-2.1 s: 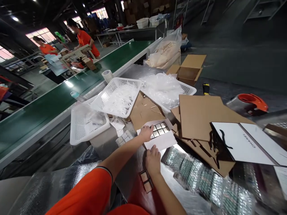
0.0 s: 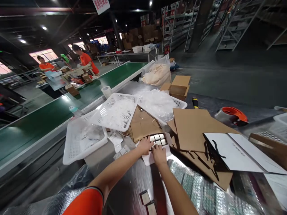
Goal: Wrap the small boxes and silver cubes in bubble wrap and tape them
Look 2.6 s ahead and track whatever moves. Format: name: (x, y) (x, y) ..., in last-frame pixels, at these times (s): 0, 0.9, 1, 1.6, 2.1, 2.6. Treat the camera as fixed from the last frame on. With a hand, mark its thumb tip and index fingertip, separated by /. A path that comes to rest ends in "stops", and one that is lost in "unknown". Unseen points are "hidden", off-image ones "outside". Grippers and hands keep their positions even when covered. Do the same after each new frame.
bunch of small black-edged white boxes: (148, 202) outside outside (154, 195) (153, 197) (150, 198)
left hand: (148, 152)/(152, 144) outside/(156, 200) outside/(157, 206) outside/(144, 185) outside/(146, 186) unknown
right hand: (154, 150)/(153, 149) (146, 207)/(148, 193) (147, 213)/(148, 200) (149, 196)/(152, 185) (146, 195)/(148, 187) (143, 210)/(145, 185)

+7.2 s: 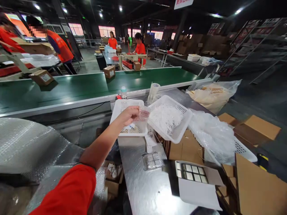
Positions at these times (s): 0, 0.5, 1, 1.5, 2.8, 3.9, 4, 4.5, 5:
long bubble wrap strip: (140, 115) (151, 201) (151, 214) (142, 194) (138, 189) (138, 189) (138, 189) (138, 189) (134, 180)
left hand: (140, 115)/(141, 115) outside outside outside outside outside outside outside outside

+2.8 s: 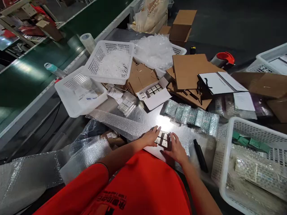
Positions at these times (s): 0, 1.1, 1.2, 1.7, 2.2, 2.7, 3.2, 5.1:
long bubble wrap strip: (132, 127) (132, 127) (132, 127) (134, 128) (128, 126) (124, 125) (123, 125) (126, 125)
left hand: (155, 147)/(161, 128) (159, 147)/(163, 131) (158, 147)/(163, 130) (160, 146)/(163, 132) (159, 141)/(163, 134) (153, 141)/(158, 125) (153, 134)/(154, 135) (164, 132)/(158, 133)
right hand: (164, 149)/(169, 133) (159, 146)/(162, 130) (163, 146)/(167, 131) (185, 147)/(187, 147) (158, 137)/(160, 142) (155, 134)/(157, 139) (153, 136)/(152, 138) (156, 136)/(162, 133)

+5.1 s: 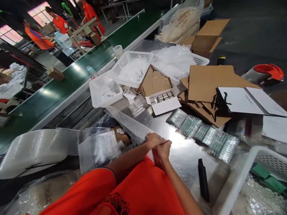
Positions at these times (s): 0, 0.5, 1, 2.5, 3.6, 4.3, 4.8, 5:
bunch of small black-edged white boxes: (162, 142) (155, 138) (150, 133) (151, 133) (167, 141) (171, 142) stops
long bubble wrap strip: (134, 125) (127, 121) (124, 118) (129, 124) (141, 132) stops
black utility knife: (204, 180) (204, 180) (204, 180) (204, 180) (204, 180) (204, 180) (203, 173) (167, 153)
left hand: (165, 139)/(159, 139) (158, 136)/(152, 136) (146, 130)/(144, 129) unknown
right hand: (155, 141)/(163, 140) (150, 139)/(157, 140) (141, 133)/(149, 134) (147, 133)/(153, 131) (163, 142)/(174, 137) (164, 142)/(179, 141) (198, 175)/(202, 173) (164, 158)/(165, 156)

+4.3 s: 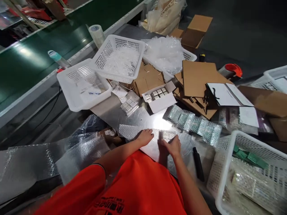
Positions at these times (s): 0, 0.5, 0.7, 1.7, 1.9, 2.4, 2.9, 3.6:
bunch of small black-edged white boxes: (169, 137) (168, 139) (168, 139) (168, 139) (168, 139) (165, 138) (163, 137) (161, 136)
long bubble wrap strip: (140, 133) (139, 132) (138, 132) (136, 132) (135, 131) (129, 126) (105, 118) (105, 118)
black utility knife: (198, 164) (198, 160) (168, 150) (160, 160) (179, 172) (195, 168) stops
left hand: (150, 137)/(152, 136) (151, 137)/(157, 136) (150, 136)/(156, 134) (151, 138)/(155, 133) (150, 137)/(155, 133) (148, 129)/(149, 129) (152, 136)/(152, 131) (155, 135)/(155, 136)
right hand: (164, 139)/(176, 135) (197, 163)/(197, 160) (167, 155)/(166, 153) (162, 169)/(160, 166) (179, 182)/(176, 180) (168, 141)/(168, 136) (166, 139)/(167, 135) (161, 139)/(168, 134)

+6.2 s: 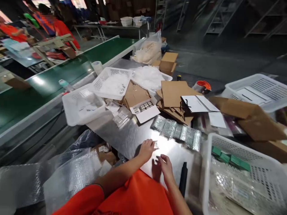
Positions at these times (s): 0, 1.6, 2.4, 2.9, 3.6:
bunch of small black-edged white boxes: (154, 145) (153, 145) (146, 144) (146, 146) (150, 148)
yellow tape dispenser: hidden (173, 155) (154, 148) (154, 151) (154, 151)
left hand: (154, 148)/(154, 144) (152, 148)/(153, 147) (152, 149)/(154, 150) (152, 150)/(149, 137) (154, 151)/(153, 143)
right hand: (158, 155)/(161, 156) (174, 153)/(174, 160) (157, 146)/(161, 153) (156, 150)/(160, 159) (157, 152)/(159, 161)

